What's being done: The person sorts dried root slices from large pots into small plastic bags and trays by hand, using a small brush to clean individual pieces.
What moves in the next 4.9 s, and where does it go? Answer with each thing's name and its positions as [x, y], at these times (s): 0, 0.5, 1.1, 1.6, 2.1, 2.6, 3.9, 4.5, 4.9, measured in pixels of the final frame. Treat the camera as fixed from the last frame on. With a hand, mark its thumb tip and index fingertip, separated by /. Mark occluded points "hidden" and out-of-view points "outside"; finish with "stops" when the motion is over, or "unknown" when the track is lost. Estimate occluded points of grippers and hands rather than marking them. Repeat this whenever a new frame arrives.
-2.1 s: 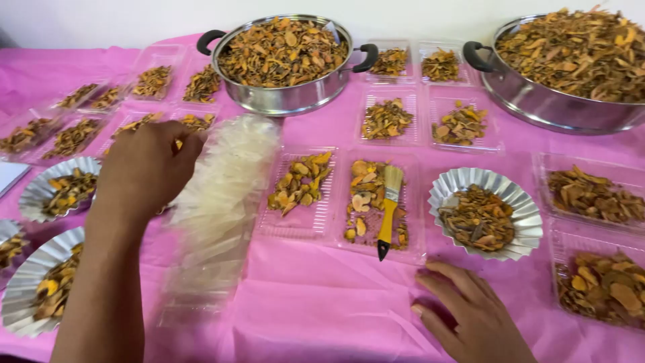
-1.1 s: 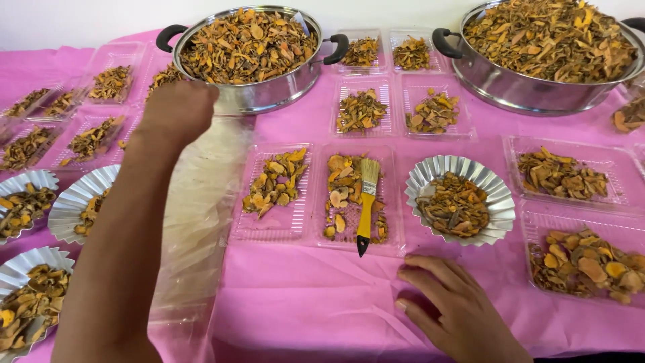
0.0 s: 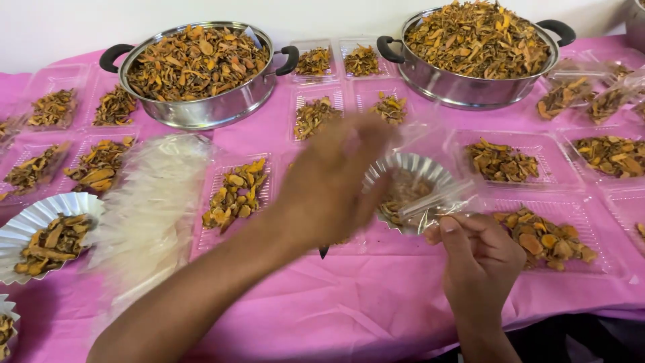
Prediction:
small clear zip bag: [427, 190] [441, 173] [421, 198] [417, 192] [427, 223] [402, 215] [400, 210] [398, 222] [400, 232]
left hand: [390, 174]/[397, 136] [420, 218]/[413, 229] [430, 228]/[420, 231] [393, 236]/[382, 229] [388, 207]/[383, 223] [392, 223]/[400, 234] [375, 226]/[374, 225] [367, 247]/[376, 215] [369, 256]/[381, 216]
right hand: [447, 220]/[448, 223] [413, 227]/[438, 220] [439, 227]/[440, 229] [382, 282]/[448, 189] [382, 234]/[441, 187] [356, 280]/[411, 183] [454, 221]/[467, 219] [460, 232]/[462, 234] [465, 240]/[470, 254]

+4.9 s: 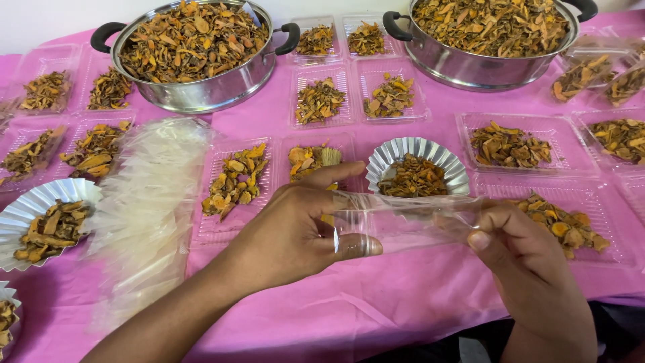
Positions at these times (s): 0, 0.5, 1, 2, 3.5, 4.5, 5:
small clear zip bag: [408, 224] [407, 227] [398, 199] [484, 163] [477, 161] [463, 157] [467, 153]
bunch of dried root slices: hidden hidden hidden hidden [429, 181] [443, 141] [443, 151]
left hand: [376, 249]/[389, 207] [376, 249]/[392, 214] [398, 216]/[407, 215] [450, 177]/[452, 168] [408, 191]/[414, 185] [414, 130]/[420, 138] [451, 141]/[455, 144]
right hand: [478, 232]/[482, 247] [478, 239]/[479, 249] [379, 216]/[403, 163] [440, 194]/[480, 109] [462, 189]/[482, 133] [441, 182]/[473, 122] [441, 173]/[472, 129]

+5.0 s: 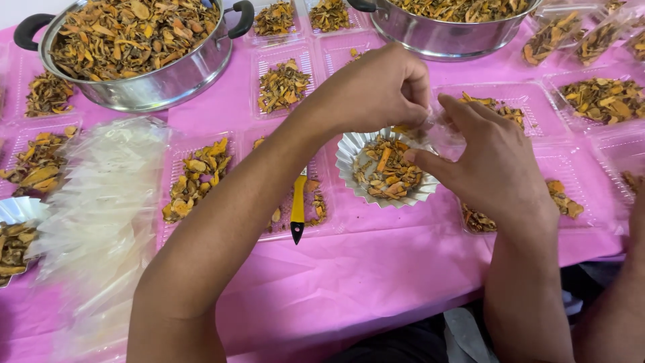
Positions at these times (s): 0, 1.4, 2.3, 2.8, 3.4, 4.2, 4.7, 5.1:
small clear zip bag: [433, 129] [445, 126] [442, 137] [439, 130] [452, 121] [448, 121] [449, 126] [441, 132]
bunch of dried root slices: hidden [403, 157] [392, 104] [426, 108] hidden hidden hidden hidden
bunch of dried root slices: hidden hidden [392, 175] [392, 175] [392, 175] [405, 173] [399, 111] [418, 109]
left hand: [416, 117]/[421, 120] [384, 155]/[406, 144] [390, 116]/[396, 121] [420, 118]/[432, 89] [400, 153]/[405, 139] [391, 168]/[399, 167] [410, 121]/[390, 129] [397, 106]/[384, 107]
right hand: [408, 153]/[438, 102] [421, 144]/[459, 122] [420, 164]/[448, 92] [419, 161]/[440, 93] [427, 137]/[476, 76] [423, 143]/[465, 82] [419, 147]/[460, 83] [415, 157]/[446, 88]

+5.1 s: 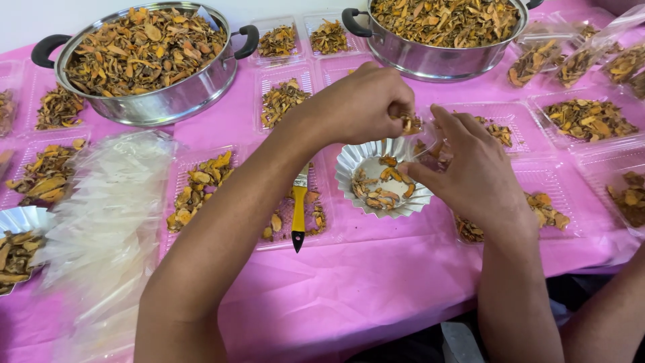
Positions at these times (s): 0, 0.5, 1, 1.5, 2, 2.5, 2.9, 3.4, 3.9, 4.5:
small clear zip bag: [431, 145] [431, 144] [429, 141] [431, 140] [448, 136] [466, 127] [464, 128] [470, 125] [466, 127] [464, 130]
bunch of dried root slices: [409, 124] [413, 138] [416, 137] [421, 135] hidden hidden hidden hidden hidden hidden
bunch of dried root slices: [385, 186] [385, 186] [385, 186] [385, 186] [385, 186] [385, 186] [385, 186] [399, 181] [403, 182] [405, 183]
left hand: [390, 121]/[378, 122] [401, 136]/[402, 140] [415, 116]/[426, 116] [403, 107]/[416, 101] [411, 81]/[397, 90] [377, 185]/[387, 174] [373, 177]/[387, 170] [374, 188]/[372, 180] [384, 189]/[390, 181] [388, 180]/[392, 180]
right hand: [407, 168]/[434, 105] [409, 164]/[433, 106] [406, 163]/[441, 103] [406, 156]/[442, 99] [437, 138]/[457, 95] [457, 135]/[484, 77] [462, 129]/[489, 76] [462, 126]/[493, 79] [448, 131]/[489, 79] [442, 131]/[483, 79]

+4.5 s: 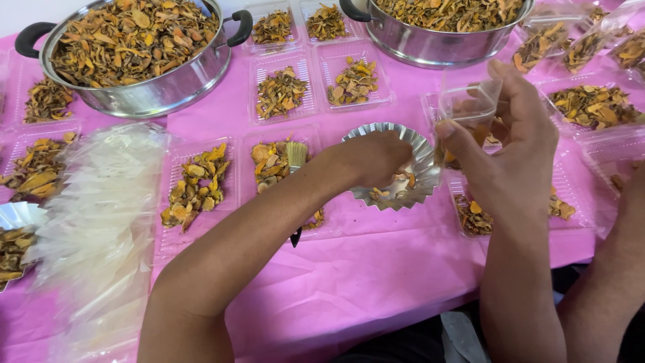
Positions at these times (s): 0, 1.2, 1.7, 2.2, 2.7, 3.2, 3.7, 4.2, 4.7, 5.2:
small clear zip bag: [466, 119] [442, 129] [442, 127] [446, 124] [442, 120] [455, 115] stops
bunch of dried root slices: [403, 175] [401, 109] [474, 93] hidden hidden hidden hidden hidden hidden hidden
pinch of dried root bits: hidden [383, 180] [383, 180] [383, 180] [383, 180] [383, 180] [393, 183] [394, 187] [396, 190] [398, 191]
left hand: [386, 171]/[390, 171] [401, 90]/[405, 89] [416, 98]/[417, 96] [435, 86]/[442, 86] [407, 81]/[410, 96] [388, 136]/[371, 132] [386, 166]/[395, 157] [390, 168]/[405, 153] [397, 177]/[400, 177] [382, 189]/[408, 190]
right hand: [442, 121]/[487, 65] [405, 140]/[453, 75] [405, 143]/[454, 79] [410, 133]/[461, 72] [410, 134]/[462, 72] [427, 120]/[480, 64] stops

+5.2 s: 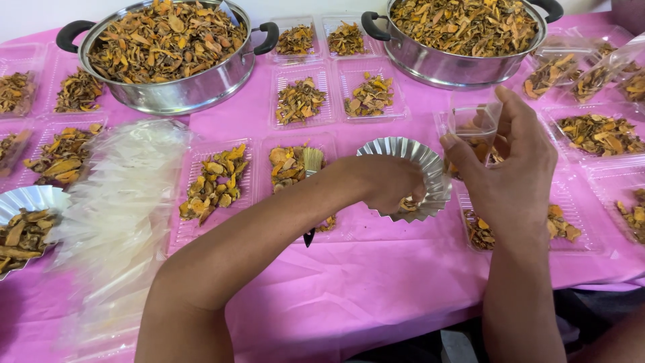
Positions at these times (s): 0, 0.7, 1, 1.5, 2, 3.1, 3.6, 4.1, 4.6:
small clear zip bag: [472, 135] [466, 135] [456, 137] [467, 135] stops
pinch of dried root bits: [407, 204] [415, 107] [448, 108] hidden hidden hidden hidden hidden hidden
left hand: [392, 200]/[417, 204] [414, 102]/[405, 121] [411, 92]/[416, 92] [395, 151]/[399, 143] [388, 196]/[405, 183] [380, 180]/[393, 169] [378, 182]/[393, 176] [396, 198]/[398, 196] [399, 117]/[394, 124]
right hand: [447, 135]/[498, 87] [435, 146]/[491, 91] [423, 151]/[478, 91] [439, 137]/[492, 88] [441, 137]/[493, 89] [435, 141]/[490, 91] stops

